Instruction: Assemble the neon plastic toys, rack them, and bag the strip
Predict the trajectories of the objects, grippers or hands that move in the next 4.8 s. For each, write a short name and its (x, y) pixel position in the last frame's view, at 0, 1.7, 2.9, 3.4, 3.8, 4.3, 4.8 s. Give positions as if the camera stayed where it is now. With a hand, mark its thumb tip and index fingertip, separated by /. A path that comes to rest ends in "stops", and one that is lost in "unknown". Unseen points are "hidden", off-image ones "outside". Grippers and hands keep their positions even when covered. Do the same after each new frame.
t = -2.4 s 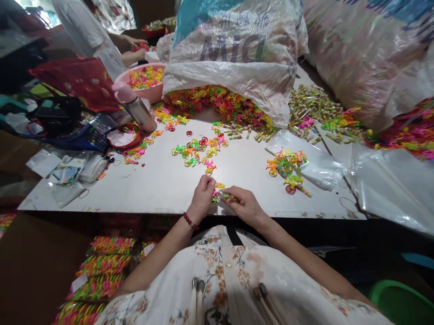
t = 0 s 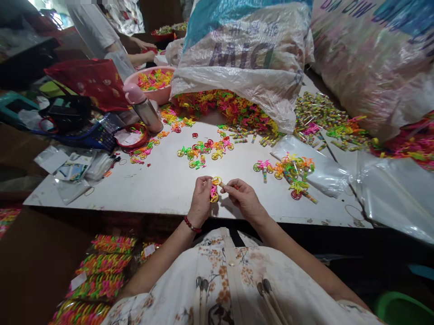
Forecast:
pink and orange toy bicycle: (215, 189) (248, 169) stops
green toy bicycle with yellow wheels: (197, 162) hidden (219, 186) (219, 186) (220, 186) (220, 187) (254, 179)
right hand: (225, 186)/(228, 186) (244, 177)/(239, 183) (226, 184)/(225, 188) (229, 183)/(227, 191) (228, 185)/(224, 190) (223, 193)/(217, 194) (261, 180)/(259, 176)

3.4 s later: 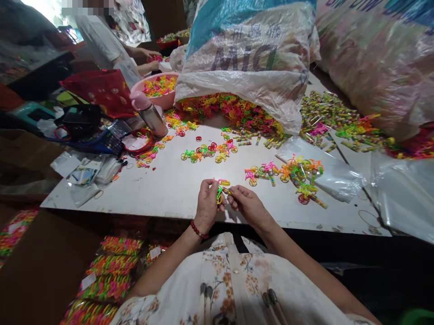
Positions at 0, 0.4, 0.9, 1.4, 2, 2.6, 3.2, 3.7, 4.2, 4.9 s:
green toy bicycle with yellow wheels: (222, 191) (222, 191) (222, 192) (257, 184) (260, 187) stops
yellow toy bicycle: (221, 155) (221, 155) (221, 155) (221, 155) (210, 163) (199, 170) (211, 183) (215, 188) (216, 187) (224, 187)
gold-wrapped candy stick: (228, 191) (228, 190) (228, 194) hidden hidden (272, 187) stops
left hand: (218, 181)/(217, 185) (220, 182)/(216, 184) (218, 183)/(216, 187) (215, 163)/(216, 165) (205, 159)/(207, 160) (199, 175)/(196, 170) (210, 181)/(208, 180) (215, 181)/(214, 187) (214, 182)/(212, 189) (220, 180)/(221, 188)
right hand: (232, 188)/(230, 196) (231, 189)/(227, 194) (226, 197)/(220, 199) (265, 184)/(263, 180) (242, 142)/(239, 139) (237, 142)/(238, 139) (223, 183)/(226, 182) (225, 186)/(223, 184) (225, 188)/(223, 184) (231, 192)/(227, 188)

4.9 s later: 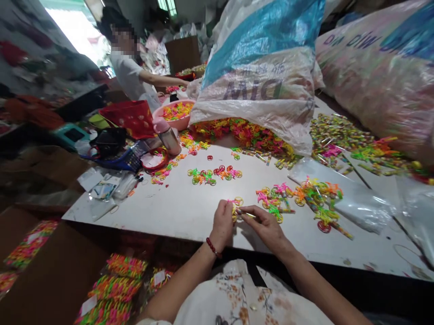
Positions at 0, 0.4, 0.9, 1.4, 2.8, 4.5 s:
yellow toy bicycle: (236, 209) (260, 189) stops
green toy bicycle: (209, 178) (208, 177) (220, 195) (237, 209) (232, 216) (251, 209)
left hand: (232, 201)/(233, 210) (209, 181)/(212, 177) (214, 194)/(216, 195) (239, 214)/(234, 207) (233, 206)/(231, 209) (195, 174)/(192, 176)
right hand: (243, 215)/(239, 210) (273, 198)/(273, 187) (243, 206)/(239, 206) (239, 212)/(238, 213) (239, 218)/(235, 218) (250, 211)/(248, 204)

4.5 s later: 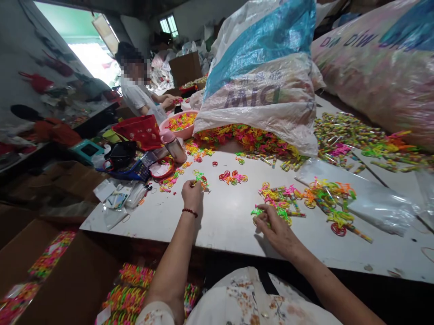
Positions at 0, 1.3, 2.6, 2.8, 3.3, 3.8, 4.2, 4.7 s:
green and yellow toy bicycle: (198, 178) (240, 214) (243, 223) (242, 224) (245, 230) (261, 215) stops
orange and green toy bicycle: (203, 185) hidden (227, 210) (227, 210) (227, 210) (227, 194) (209, 174) (208, 173)
gold-wrapped candy stick: hidden (256, 216) (252, 223) (251, 225) (254, 231) (272, 223) stops
bunch of gold-wrapped candy sticks: hidden hidden hidden hidden hidden hidden (290, 166) (274, 163)
left hand: (202, 180)/(198, 183) (230, 204)/(241, 212) (239, 211)/(237, 216) (240, 211)/(237, 216) (237, 213)/(237, 219) (226, 195)/(220, 195) (215, 173)/(207, 173) (213, 172)/(208, 173)
right hand: (257, 216)/(255, 208) (252, 217)/(251, 214) (249, 224)/(248, 222) (250, 226)/(247, 223) (261, 229)/(253, 227) (291, 199)/(284, 196) (293, 172)/(287, 165) (282, 164)/(278, 160)

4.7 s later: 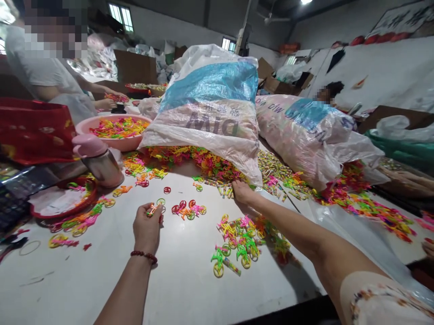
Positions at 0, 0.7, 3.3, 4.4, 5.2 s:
orange and green toy bicycle: (156, 209) (155, 208) (162, 224) (196, 303) (206, 320)
bunch of gold-wrapped candy sticks: (229, 190) (214, 195) (210, 234) (216, 280) (221, 308)
left hand: (164, 205)/(154, 205) (159, 203)/(149, 206) (169, 217)/(164, 212) (191, 271)/(185, 270) (196, 276)/(193, 284)
right hand: (236, 192)/(232, 187) (223, 201)/(215, 198) (202, 241)/(203, 233) (203, 284)/(199, 279) (208, 313)/(200, 310)

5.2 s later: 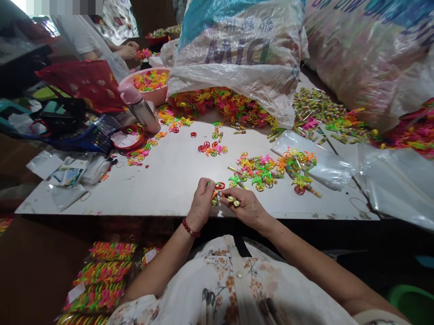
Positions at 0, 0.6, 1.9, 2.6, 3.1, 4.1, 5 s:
orange and green toy bicycle: (217, 193) (272, 166) hidden hidden hidden hidden hidden
pink toy bicycle with red wheel: (218, 148) (218, 148) (219, 145) (212, 165) (218, 169) (228, 184) (223, 186)
bunch of gold-wrapped candy sticks: (232, 200) (276, 175) (242, 187) (241, 188) (245, 184) (241, 190) (236, 192)
left hand: (215, 181)/(214, 187) (226, 178)/(228, 174) (221, 146)/(217, 146) (205, 161)/(203, 158) (221, 169)/(216, 171) (225, 177)/(222, 186) (222, 179)/(218, 188)
right hand: (222, 199)/(217, 199) (276, 177)/(271, 165) (232, 188)/(228, 190) (232, 189)/(227, 186) (235, 184)/(232, 182) (235, 188)/(232, 190) (231, 193)/(230, 191)

